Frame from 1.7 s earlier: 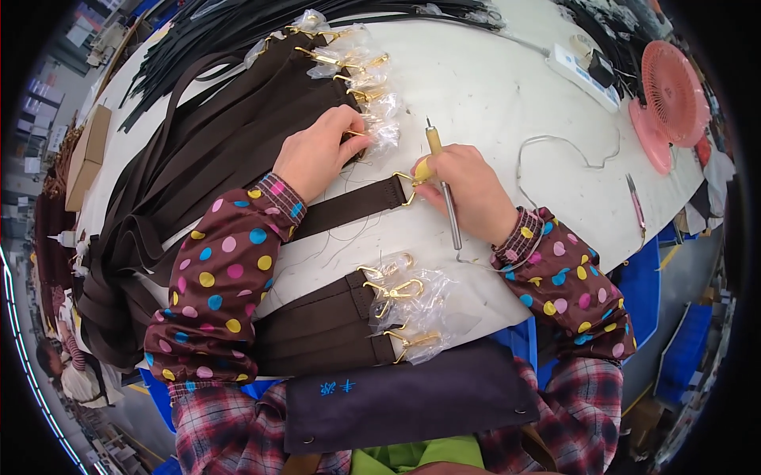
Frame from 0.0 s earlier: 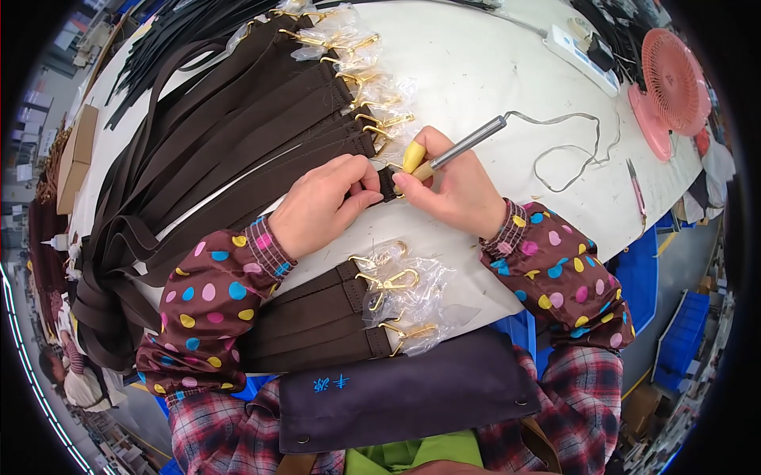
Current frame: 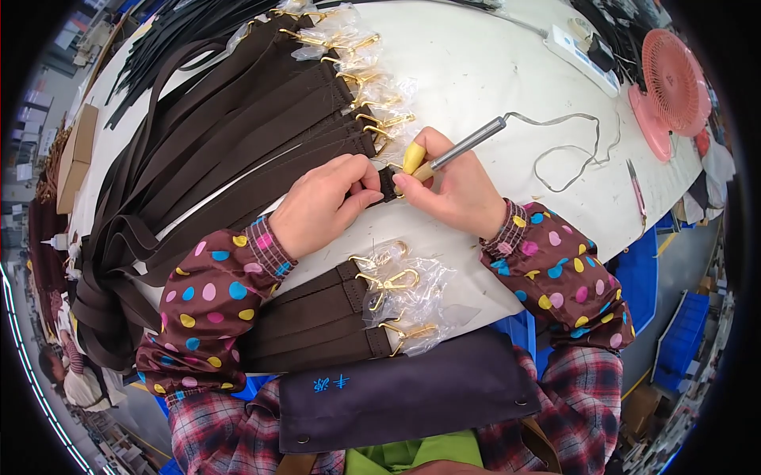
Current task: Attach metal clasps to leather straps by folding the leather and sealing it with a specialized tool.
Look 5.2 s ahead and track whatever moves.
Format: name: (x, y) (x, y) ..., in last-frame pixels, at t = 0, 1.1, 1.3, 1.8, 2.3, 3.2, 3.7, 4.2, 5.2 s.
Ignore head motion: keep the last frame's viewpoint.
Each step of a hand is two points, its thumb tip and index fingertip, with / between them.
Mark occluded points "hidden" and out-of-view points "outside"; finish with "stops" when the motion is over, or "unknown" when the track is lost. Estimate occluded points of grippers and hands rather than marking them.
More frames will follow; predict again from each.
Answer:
left hand: (375, 199)/(368, 189) (373, 197)/(367, 187) (372, 201)/(367, 187) (375, 195)/(366, 184) (374, 189)/(367, 182) (373, 167)/(365, 164) (374, 167)/(363, 162) (367, 173)/(357, 167) (370, 163)/(359, 164)
right hand: (399, 180)/(416, 169) (399, 184)/(417, 173) (397, 182)/(415, 171) (395, 183)/(413, 172) (394, 186)/(412, 173) (394, 170)/(414, 157) (393, 168)/(414, 155) (389, 164)/(413, 153) (386, 171)/(407, 156)

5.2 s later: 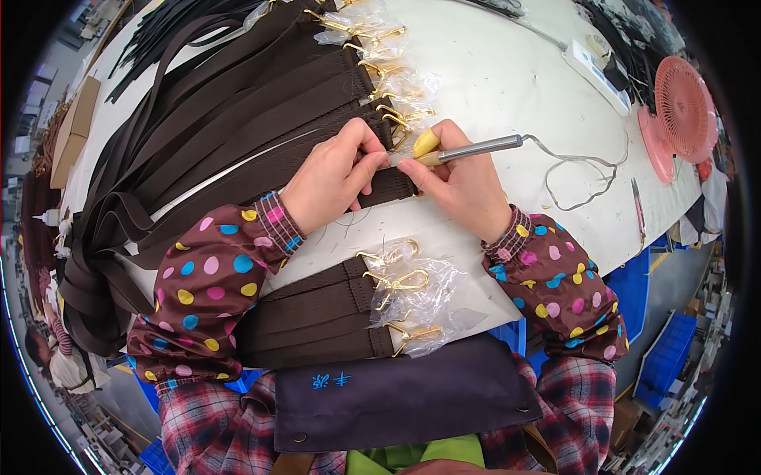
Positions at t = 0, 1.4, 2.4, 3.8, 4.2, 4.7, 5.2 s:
corded heat sealing pen: (466, 151) (480, 143) (466, 151) (499, 153) (517, 152) (480, 162) (472, 169)
brown strap with gold clasp: (385, 188) (385, 190) (383, 189) (374, 200) (389, 198) (381, 196) (387, 189)
left hand: (385, 156)/(373, 156) (384, 171)/(376, 158) (382, 162)/(374, 161) (340, 147)/(332, 139) (376, 206)/(361, 184) (377, 216)/(373, 192) (378, 197)/(366, 193)
right hand: (401, 166)/(423, 153) (411, 155)/(433, 151) (403, 165)/(424, 154) (429, 163)/(447, 157) (447, 152)/(465, 148) (410, 183)/(425, 174) (404, 190)/(424, 180)

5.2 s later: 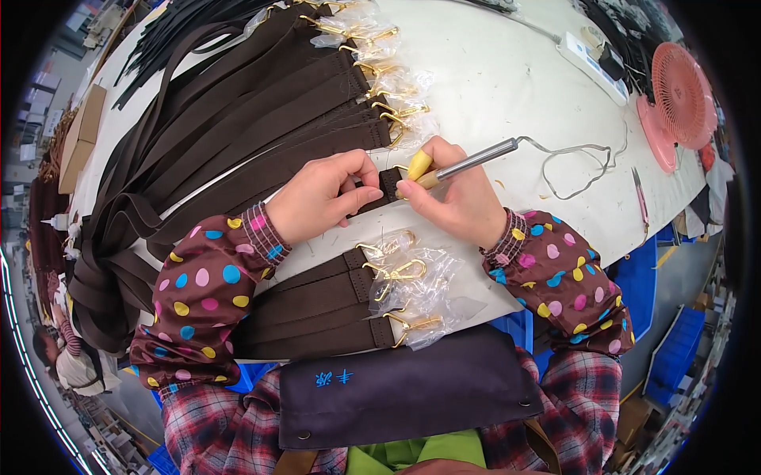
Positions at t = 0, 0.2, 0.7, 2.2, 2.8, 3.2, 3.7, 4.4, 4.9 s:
corded heat sealing pen: (467, 164) (464, 167) (463, 167) (470, 156) (458, 152) (468, 152) (464, 150) (467, 152) (466, 210)
brown strap with gold clasp: (385, 186) (385, 187) (385, 188) (380, 193) (376, 193) (376, 192) (378, 193) (379, 195) (376, 222)
left hand: (377, 195)/(365, 191) (377, 198)/(366, 193) (374, 203)/(365, 194) (383, 175)/(377, 170) (377, 164)/(370, 164) (379, 169)/(371, 165) (382, 166)/(373, 163) (380, 176)/(369, 164) (384, 209)/(369, 205)
right hand: (401, 186)/(421, 177) (400, 190)/(420, 180) (402, 190)/(419, 180) (403, 179)/(422, 169) (393, 171)/(413, 157) (397, 167)/(418, 156) (399, 163)/(420, 154) (403, 164)/(420, 154) (420, 207)/(422, 183)

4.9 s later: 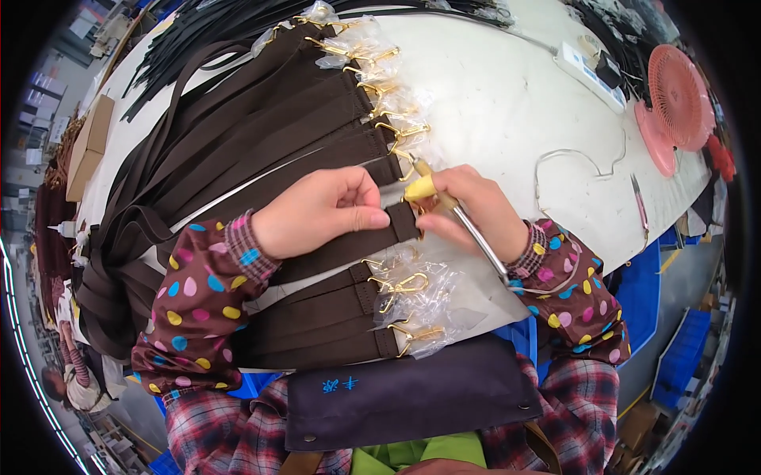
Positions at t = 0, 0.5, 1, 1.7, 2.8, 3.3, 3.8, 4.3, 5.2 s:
corded heat sealing pen: (466, 222) (478, 264) (483, 185) (481, 163) (471, 170) (476, 164) (470, 170) (473, 158) (466, 164)
brown strap with gold clasp: (380, 235) (380, 291) stops
brown strap with gold clasp: (375, 172) (378, 229) (383, 189) (399, 184) (399, 184) (399, 184) (399, 183) (387, 191) (396, 187)
left hand: (388, 222)/(373, 218) (376, 234)/(366, 203) (387, 209)/(382, 177) (383, 196)/(375, 189) (384, 193)/(377, 185) (384, 193)/(375, 188) (384, 190)/(374, 185) (380, 213)/(382, 194) (384, 192)/(379, 182)
right hand: (422, 220)/(424, 196) (437, 258)/(436, 245) (430, 166)/(421, 153) (417, 186)/(434, 172) (411, 190)/(432, 176) (414, 184)/(434, 173) (410, 190)/(430, 178) (413, 182)/(429, 171) unknown

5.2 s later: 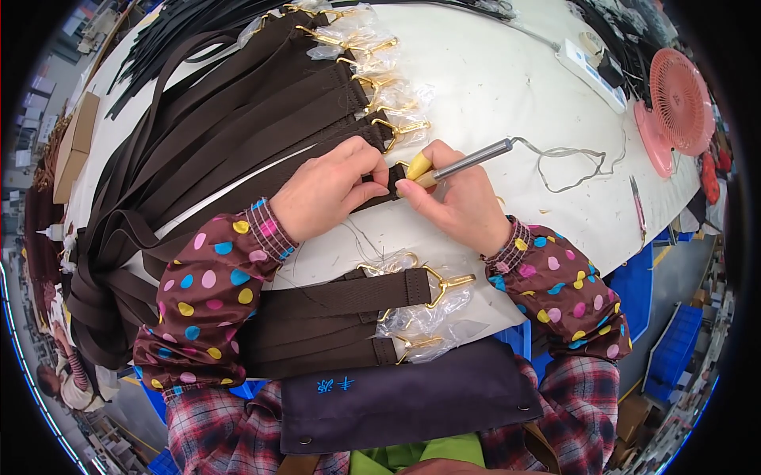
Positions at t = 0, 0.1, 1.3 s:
corded heat sealing pen: (464, 162) (463, 163) (455, 150)
left hand: (378, 191)/(374, 180) (376, 185)/(372, 176) (380, 169)/(372, 166)

